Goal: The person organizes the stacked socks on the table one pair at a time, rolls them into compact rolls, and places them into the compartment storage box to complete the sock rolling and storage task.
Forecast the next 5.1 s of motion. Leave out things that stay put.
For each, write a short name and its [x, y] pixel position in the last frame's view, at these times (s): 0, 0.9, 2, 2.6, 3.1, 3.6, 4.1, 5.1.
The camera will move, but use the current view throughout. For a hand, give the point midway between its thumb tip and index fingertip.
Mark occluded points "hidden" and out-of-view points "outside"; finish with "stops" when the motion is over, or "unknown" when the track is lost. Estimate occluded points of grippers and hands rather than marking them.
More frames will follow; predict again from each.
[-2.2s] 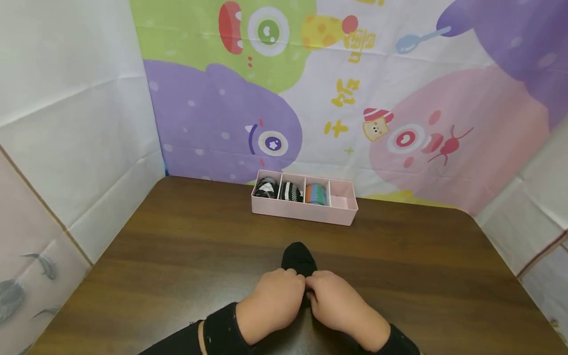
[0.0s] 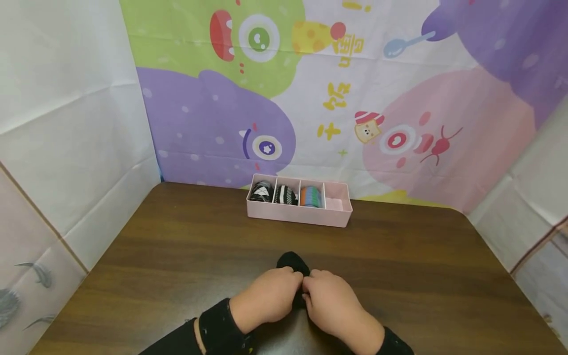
black socks: [296, 274] [296, 282] [298, 292] [296, 291] [300, 292] [298, 292] [293, 288] [296, 285]
left hand: [294, 288] [290, 288] [290, 284] [289, 280] [291, 288] [286, 282] [281, 275] [285, 282]

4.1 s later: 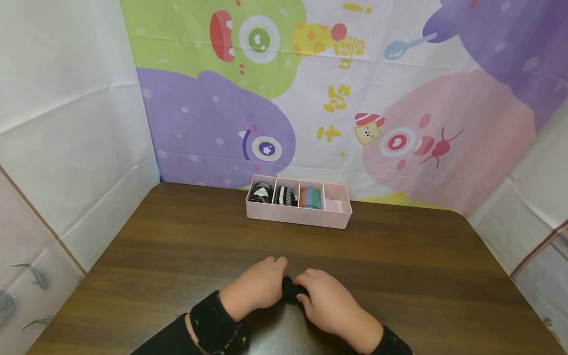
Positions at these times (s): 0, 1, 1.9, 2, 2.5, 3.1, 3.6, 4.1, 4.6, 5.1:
black socks: [292, 290] [294, 287] [301, 297] [302, 297] [307, 304] stops
left hand: [280, 276] [284, 284] [291, 295] [292, 297] [297, 300] [301, 305] [302, 302] [285, 247] [265, 181] [265, 182]
right hand: [292, 286] [294, 285] [289, 293] [290, 294] [295, 295] [298, 299] stops

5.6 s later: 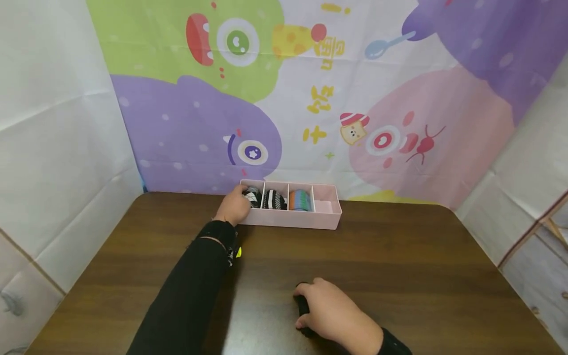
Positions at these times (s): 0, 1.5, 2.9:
black socks: [303, 307] [327, 211] [318, 200]
right hand: [291, 304] [316, 211] [316, 210]

